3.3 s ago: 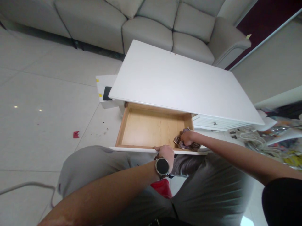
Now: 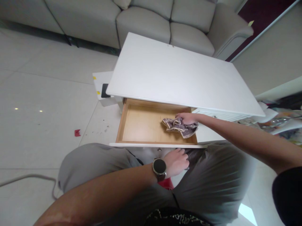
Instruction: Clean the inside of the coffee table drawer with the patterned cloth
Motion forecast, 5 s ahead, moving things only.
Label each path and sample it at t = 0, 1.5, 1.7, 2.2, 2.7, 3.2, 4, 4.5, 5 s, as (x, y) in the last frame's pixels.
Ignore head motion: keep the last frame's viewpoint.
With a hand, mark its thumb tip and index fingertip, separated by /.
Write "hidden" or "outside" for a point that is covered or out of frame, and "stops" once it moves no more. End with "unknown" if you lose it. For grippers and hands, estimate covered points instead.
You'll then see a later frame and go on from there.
patterned cloth: (180, 127) (163, 117) (173, 116) stops
right hand: (182, 125)/(176, 124) (165, 126)/(163, 120) (170, 126)/(170, 119) stops

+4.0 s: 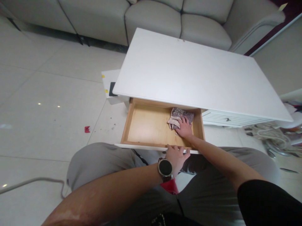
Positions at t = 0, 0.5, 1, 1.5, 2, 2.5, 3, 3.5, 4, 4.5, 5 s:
patterned cloth: (180, 118) (180, 118) (180, 118) (180, 118) (180, 118) (179, 118) (144, 116) (133, 123) (137, 134) (141, 124) (140, 121)
right hand: (176, 128)/(177, 120) (176, 128)/(177, 120) (176, 127)/(177, 120) (176, 128)/(177, 120) (176, 128)/(177, 120) (177, 126)/(176, 119) (145, 113)/(142, 106) (132, 124)/(129, 117) (138, 135)/(132, 135) (143, 123)/(140, 121) (140, 134)/(135, 127)

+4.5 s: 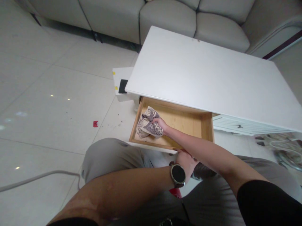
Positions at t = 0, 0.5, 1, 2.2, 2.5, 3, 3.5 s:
patterned cloth: (150, 124) (148, 120) (167, 118) (157, 113) (158, 105) (199, 115) (177, 112)
right hand: (152, 123)/(149, 120) (147, 133)/(143, 126) (166, 131)/(164, 123) (157, 121)/(151, 119) (153, 111)/(147, 110) (198, 118)/(194, 119) (174, 115)/(170, 114)

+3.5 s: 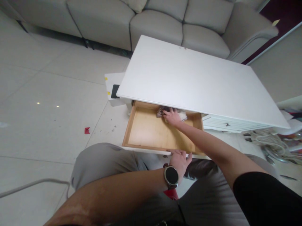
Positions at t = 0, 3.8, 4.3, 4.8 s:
patterned cloth: (170, 114) (138, 135) (155, 122) (180, 122)
right hand: (167, 117)/(163, 117) (134, 140)/(133, 137) (156, 133)/(152, 122) (179, 128)/(178, 120)

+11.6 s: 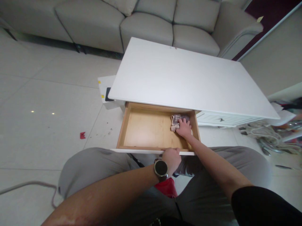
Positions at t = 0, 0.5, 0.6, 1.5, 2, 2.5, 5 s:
left hand: (177, 157)/(175, 159) (177, 157)/(175, 159) (177, 157)/(175, 159) (177, 157)/(175, 158) (177, 157)/(175, 159) (177, 158)/(176, 159) (177, 157)/(178, 154)

